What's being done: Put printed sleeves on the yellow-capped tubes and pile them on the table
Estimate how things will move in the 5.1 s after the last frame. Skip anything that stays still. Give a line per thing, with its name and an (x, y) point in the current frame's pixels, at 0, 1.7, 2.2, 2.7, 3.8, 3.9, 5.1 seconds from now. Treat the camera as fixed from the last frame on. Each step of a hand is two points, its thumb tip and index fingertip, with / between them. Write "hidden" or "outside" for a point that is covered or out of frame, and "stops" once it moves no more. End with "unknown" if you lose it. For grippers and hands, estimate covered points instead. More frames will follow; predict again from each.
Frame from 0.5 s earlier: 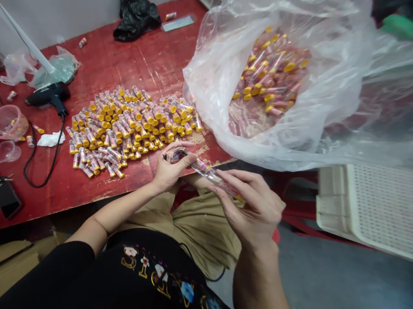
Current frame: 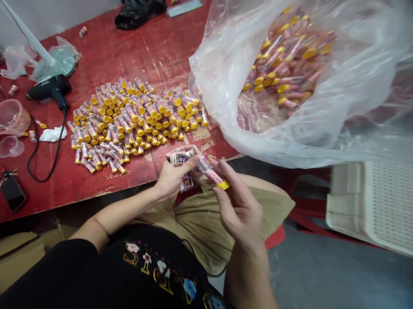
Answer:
stack of printed sleeves: (180, 165) (159, 159) (171, 156) (175, 155) (169, 165) (169, 165) (165, 158)
yellow-capped tube: hidden hidden (257, 78) hidden (222, 173) (205, 169) (187, 100)
left hand: (205, 158)/(197, 149) (172, 146)/(164, 146) (186, 142)/(176, 143) (196, 147)/(183, 144) (189, 157)/(183, 152) (187, 155)/(182, 150) (174, 144)/(168, 143)
right hand: (208, 186)/(222, 161) (255, 70)/(243, 78) (244, 81)/(249, 83) unknown

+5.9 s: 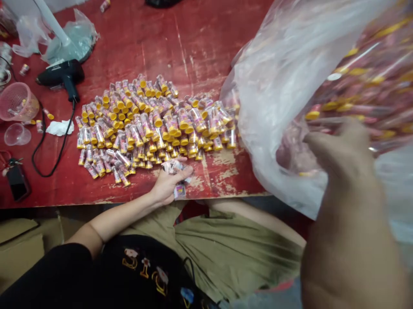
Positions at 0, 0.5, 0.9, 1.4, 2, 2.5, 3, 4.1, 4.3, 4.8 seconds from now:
stack of printed sleeves: (176, 175) (171, 198) (164, 198) (171, 204) (175, 207) (174, 219) (175, 224) (72, 192) (78, 195) (68, 198)
yellow-capped tube: hidden (217, 216) (219, 226) (221, 238) (216, 229) (203, 238) (196, 228) (80, 183) hidden hidden
left hand: (196, 170)/(185, 161) (197, 198)/(181, 179) (189, 197)/(173, 170) (198, 204)/(189, 175) (200, 203)/(191, 189) (199, 229)/(196, 213) (207, 257)/(200, 212) (82, 182)/(82, 182) (81, 184)/(80, 182) (75, 189)/(70, 184)

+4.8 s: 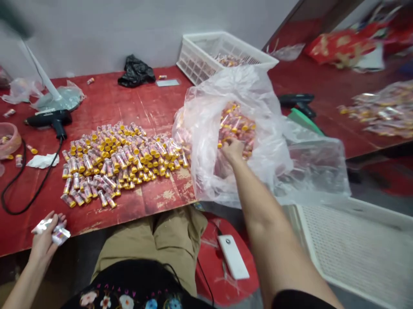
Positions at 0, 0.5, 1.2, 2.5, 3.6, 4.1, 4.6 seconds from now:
stack of printed sleeves: (53, 230) (157, 199) (155, 213) (144, 197) (145, 204) (138, 203) (151, 198)
yellow-capped tube: hidden hidden (181, 212) (176, 207) (162, 196) hidden hidden
left hand: (61, 219)/(57, 213) (167, 190)/(160, 185) (171, 206)/(163, 196) (159, 185)/(154, 195) (162, 197)/(159, 186) (150, 193)/(144, 186) (164, 183)/(157, 186)

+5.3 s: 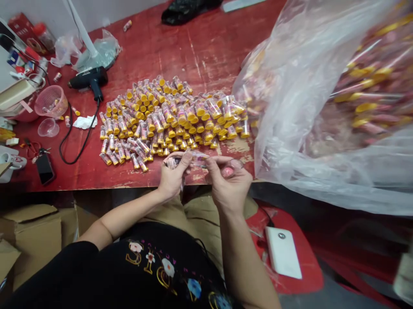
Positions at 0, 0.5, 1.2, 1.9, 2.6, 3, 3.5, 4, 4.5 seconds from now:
stack of printed sleeves: (174, 163) (175, 163) (179, 163) (183, 166) (180, 165) (180, 171) (181, 168) (183, 168) (189, 173)
yellow-capped tube: (230, 170) (227, 173) (238, 175) (248, 184) (221, 191) (213, 188) (247, 180) (228, 176) (213, 172)
left hand: (196, 152)/(189, 159) (194, 146)/(186, 158) (200, 150)/(193, 160) (208, 155)/(200, 164) (204, 154)/(196, 159) (203, 155)/(194, 160) (204, 155)/(194, 162) (205, 158)/(199, 165) (219, 168)/(204, 173)
right hand: (208, 158)/(209, 164) (218, 179)/(226, 165) (233, 184)/(232, 170) (242, 190)/(257, 178) (211, 176)/(217, 174) (210, 174)/(212, 167) (275, 175)/(254, 172) unknown

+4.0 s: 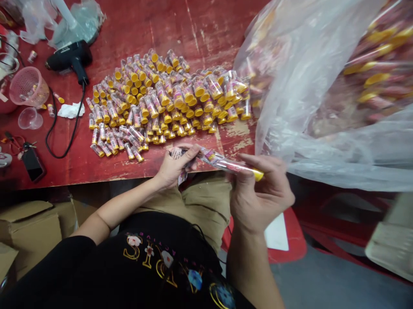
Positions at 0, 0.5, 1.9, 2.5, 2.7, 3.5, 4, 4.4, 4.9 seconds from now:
stack of printed sleeves: (179, 157) (185, 162) (189, 146) (218, 169) (211, 181) (226, 221) (246, 276) outside outside
yellow-capped tube: (228, 163) (212, 160) hidden hidden hidden hidden hidden hidden hidden
yellow-capped tube: hidden hidden hidden (267, 177) (290, 202) (336, 262) hidden hidden outside
left hand: (203, 145)/(196, 152) (219, 155)/(201, 161) (211, 132)/(200, 130) (259, 164)/(231, 161) (263, 180)/(229, 173) unknown

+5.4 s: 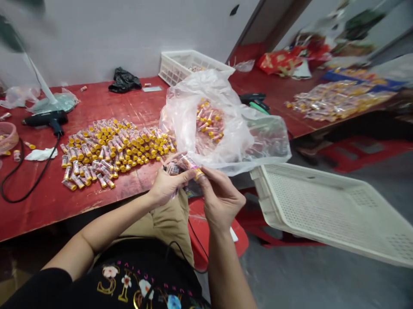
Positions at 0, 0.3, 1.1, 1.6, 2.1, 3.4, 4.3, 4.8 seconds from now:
stack of printed sleeves: (172, 170) (172, 155) (148, 181) (144, 174) (161, 168) (185, 177) (176, 173) (174, 174)
yellow-capped tube: (192, 167) (188, 156) (165, 135) hidden hidden hidden hidden hidden
yellow-capped tube: hidden hidden hidden hidden (185, 164) (230, 182) (215, 177) (194, 169)
left hand: (201, 172)/(190, 165) (195, 156)/(184, 141) (154, 171)/(148, 167) (154, 166)/(149, 165) (172, 155)/(166, 159) (207, 163)/(188, 172) (197, 163)/(188, 169) (201, 169)/(188, 161)
right hand: (197, 177)/(199, 170) (192, 164)/(193, 158) (165, 130)/(166, 131) (208, 118)/(211, 117) (171, 164)/(175, 164) (236, 177)/(216, 178) (212, 182)/(225, 173) (201, 179)/(202, 166)

